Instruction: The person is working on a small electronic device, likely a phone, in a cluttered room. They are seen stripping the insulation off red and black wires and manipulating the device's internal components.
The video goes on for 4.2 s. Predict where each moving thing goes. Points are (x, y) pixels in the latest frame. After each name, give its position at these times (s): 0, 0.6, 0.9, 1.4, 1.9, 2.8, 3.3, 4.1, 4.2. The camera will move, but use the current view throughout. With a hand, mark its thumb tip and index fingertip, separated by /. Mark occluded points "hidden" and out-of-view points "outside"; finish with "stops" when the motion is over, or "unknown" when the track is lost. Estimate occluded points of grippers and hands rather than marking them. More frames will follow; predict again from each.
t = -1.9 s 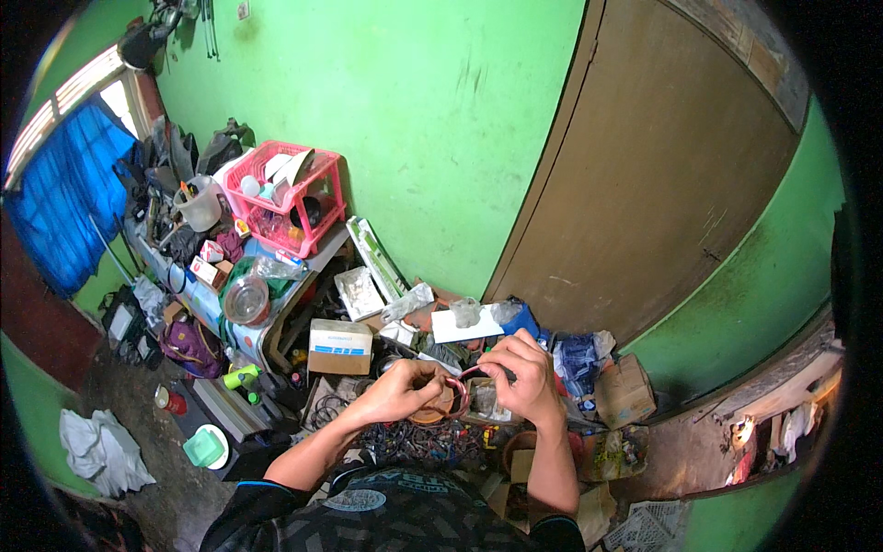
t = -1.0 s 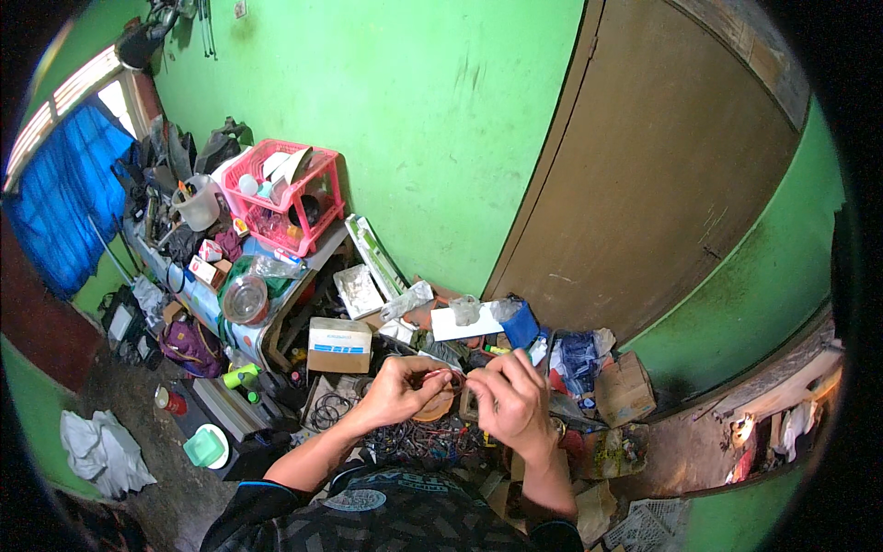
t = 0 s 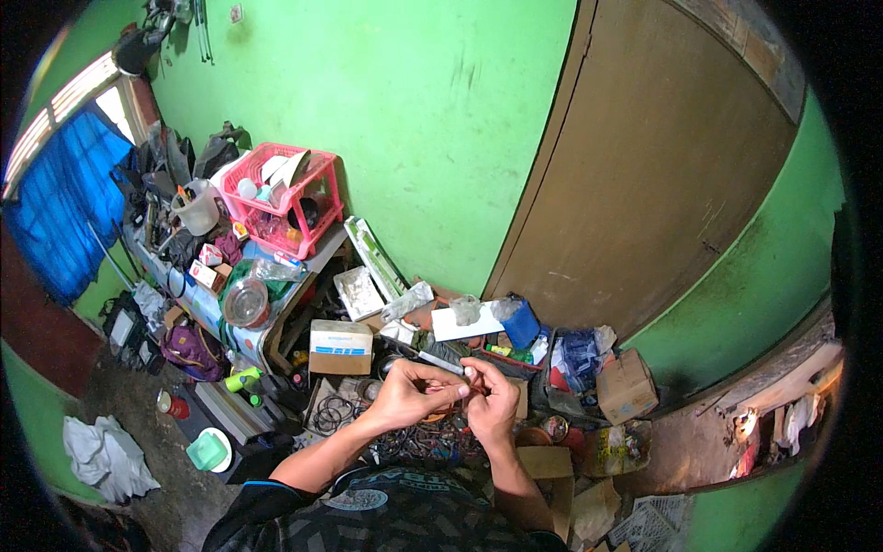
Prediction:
red and black wire coil: (453, 391) (466, 392) (447, 401) (406, 375) (441, 357) (444, 375) (365, 355) (373, 342) (367, 346)
left hand: (460, 392)/(461, 386) (443, 395)/(448, 394) (416, 398)/(420, 407) (386, 365)/(391, 365) (420, 344)/(422, 350) (435, 343)/(438, 351) (356, 329)/(358, 333) (358, 335)/(351, 333) (352, 339)/(345, 340)
right hand: (469, 375)/(468, 362) (546, 346)/(582, 327) (626, 335)/(629, 337) (597, 350)/(622, 331) (500, 379)/(510, 370) (439, 393)/(431, 390) (616, 451)/(612, 448) (660, 445)/(663, 436) (662, 442)/(666, 431)

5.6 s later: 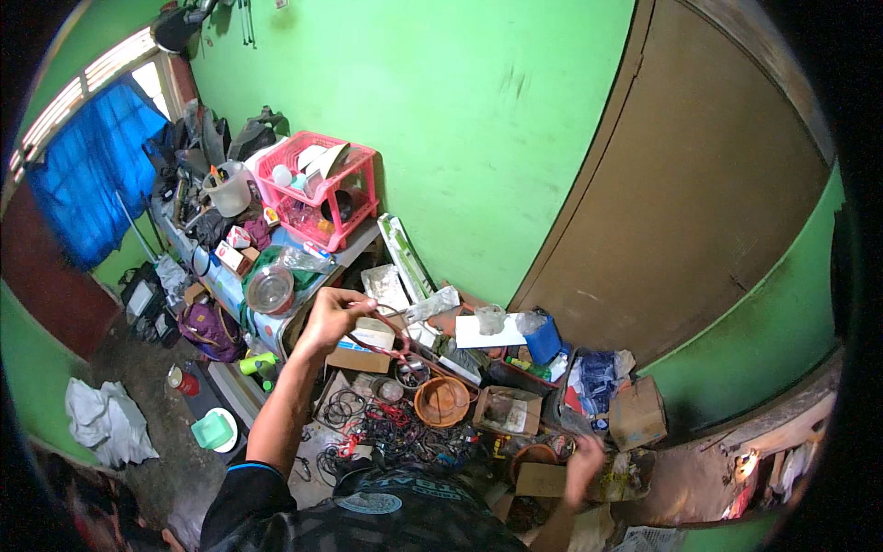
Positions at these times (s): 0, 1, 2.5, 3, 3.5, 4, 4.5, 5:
red and black wire coil: (397, 335) (460, 385) (439, 370) (405, 336) (454, 382) (448, 381) (457, 391) (458, 392)
left hand: (377, 306)/(375, 310) (456, 353)/(453, 352) (427, 334)/(427, 334) (381, 300)/(382, 305) (449, 366)/(447, 362) (447, 372)/(447, 365) (454, 389)/(458, 383) (464, 395)/(462, 383)
right hand: (580, 442)/(579, 439) (467, 399)/(462, 392) (444, 399)/(441, 393) (527, 466)/(530, 473) (472, 377)/(475, 362) (467, 391)/(470, 383) (467, 395)/(479, 388) (471, 393)/(473, 377)

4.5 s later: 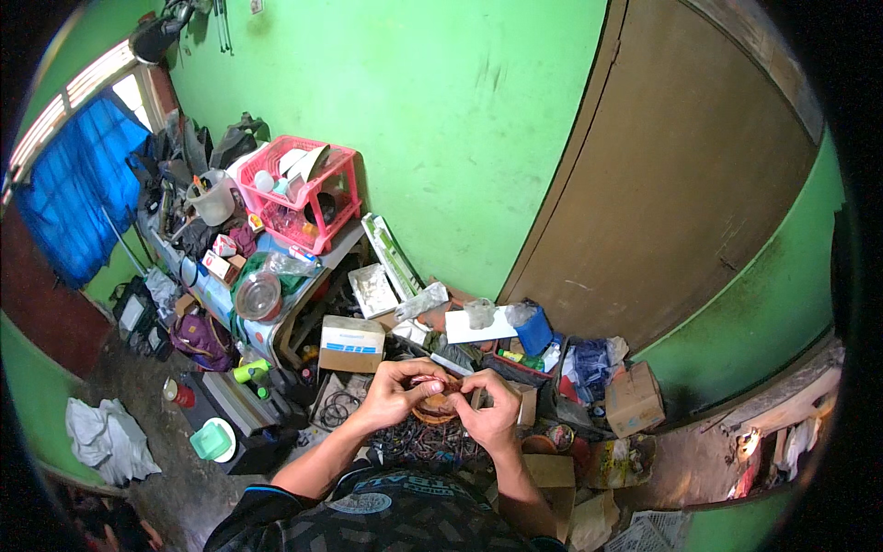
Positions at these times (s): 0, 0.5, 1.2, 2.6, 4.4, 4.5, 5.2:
red and black wire coil: (444, 388) (446, 389) (449, 416) (374, 348) (411, 341) (413, 340) (451, 372)
left hand: (440, 386)/(445, 380) (451, 392)/(449, 379) (437, 387)/(436, 386) (350, 324)/(352, 329) (379, 316)/(383, 320) (379, 315)/(382, 320) (427, 340)/(430, 341)
right hand: (454, 392)/(466, 384) (459, 389)/(460, 373) (468, 398)/(448, 410) (600, 412)/(611, 401) (602, 454)/(606, 450) (601, 459)/(605, 454) (454, 396)/(457, 391)

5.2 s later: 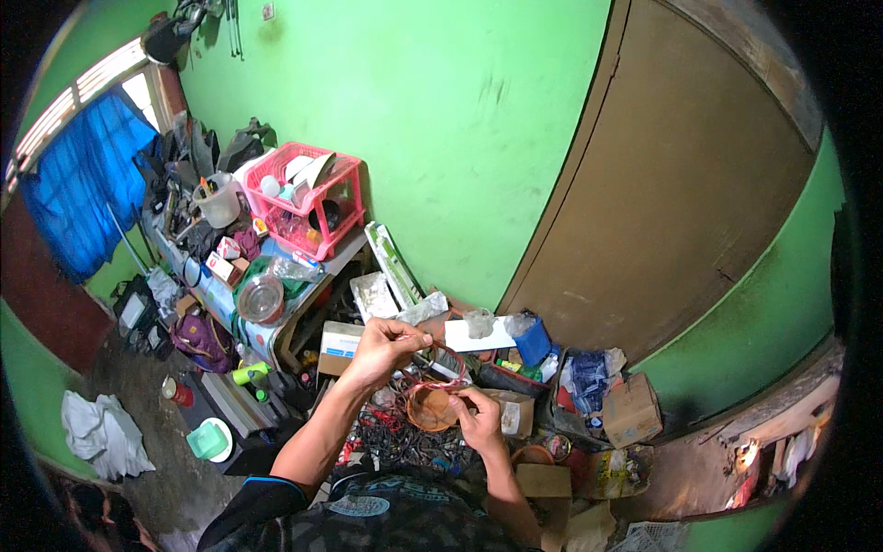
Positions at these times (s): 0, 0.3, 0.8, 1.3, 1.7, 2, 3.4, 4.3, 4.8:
red and black wire coil: (447, 374) (392, 330) (456, 371) (413, 349) (419, 357) (450, 375) (445, 365) (460, 393) (458, 399)
left hand: (424, 341)/(427, 343) (359, 300)/(361, 305) (436, 343)/(437, 345) (386, 321)/(388, 325) (411, 318)/(410, 322) (428, 344)/(431, 346) (408, 335)/(408, 342) (442, 380)/(450, 381) (444, 393)/(452, 387)
right hand: (450, 398)/(453, 393) (553, 425)/(551, 421) (452, 399)/(459, 380) (565, 446)/(561, 438) (563, 461)/(574, 456) (444, 390)/(444, 376) (470, 417)/(482, 398) (480, 374)/(481, 371) (483, 368)/(486, 368)

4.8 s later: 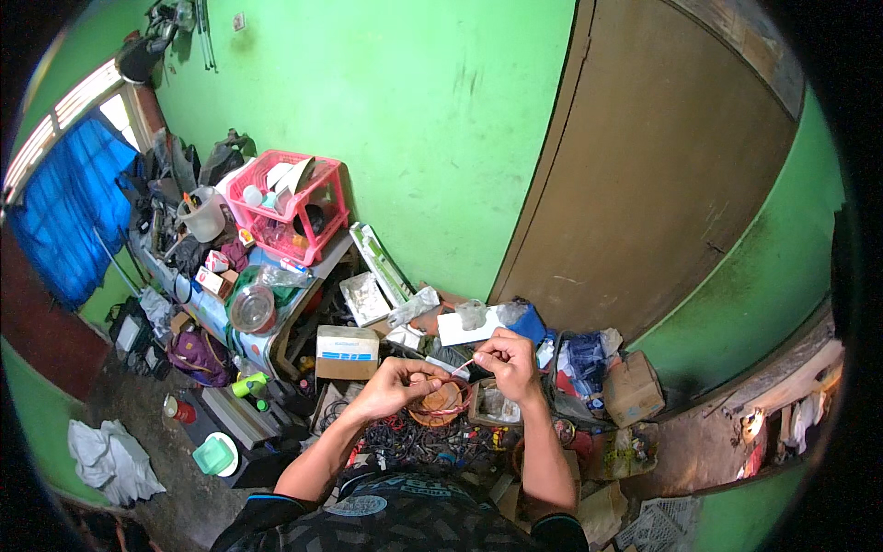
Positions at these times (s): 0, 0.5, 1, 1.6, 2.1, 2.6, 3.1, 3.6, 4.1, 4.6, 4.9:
red and black wire coil: (455, 391) (462, 393) (461, 398) (453, 372) (454, 382) (463, 397) (461, 397) (426, 419) (426, 388) (370, 346) (368, 339)
left hand: (441, 385)/(448, 379) (436, 390)/(445, 388) (446, 393)/(454, 389) (437, 367)/(442, 361) (447, 379)/(452, 371) (456, 404)/(462, 393) (447, 402)/(449, 388) (391, 427)/(404, 422) (413, 383)/(427, 381) (334, 331)/(348, 332) (337, 324)/(348, 323)
right hand: (478, 357)/(481, 357) (493, 364)/(492, 360) (496, 370)/(487, 365) (469, 392)/(473, 387) (465, 389)/(473, 369) (474, 373)/(471, 361) (552, 342)/(587, 314) (627, 330)/(642, 328) (481, 398)/(485, 383) (570, 409)/(570, 404) (601, 463)/(608, 458)

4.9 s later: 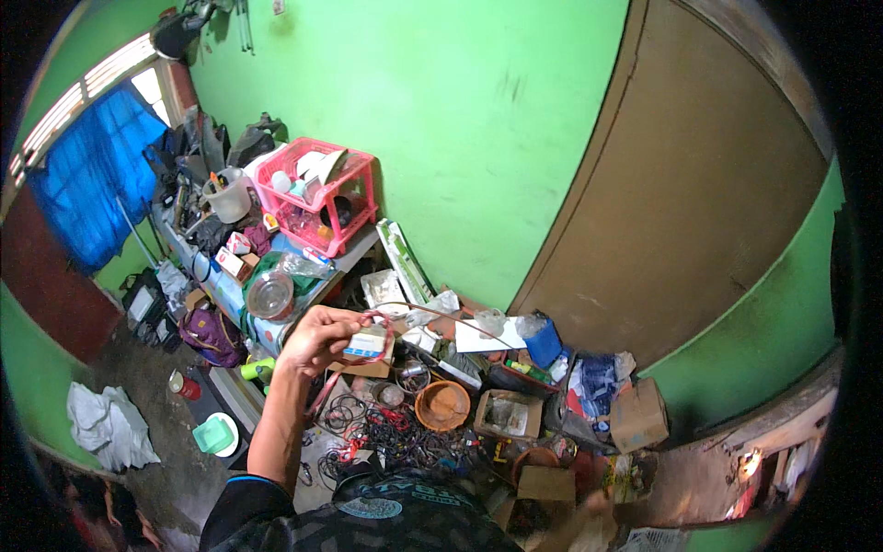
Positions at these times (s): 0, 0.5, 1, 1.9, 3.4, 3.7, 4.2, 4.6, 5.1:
red and black wire coil: (384, 341) (460, 371) (384, 339) (344, 331) (465, 413) (466, 407) (467, 410) (466, 415) (484, 417)
left hand: (355, 326)/(366, 326) (443, 358)/(453, 355) (365, 328)/(375, 328) (322, 319)/(330, 318) (453, 413)/(458, 402) (460, 400)/(463, 390) (463, 400)/(468, 399) (467, 412)/(469, 411) (472, 423)/(477, 414)
right hand: (599, 485)/(606, 481) (461, 398)/(456, 394) (603, 500)/(609, 494) (604, 498)/(607, 493) (496, 403)/(499, 399) (486, 417)/(491, 415) (460, 427)/(465, 417) (470, 425)/(479, 422) (476, 406)/(480, 396)

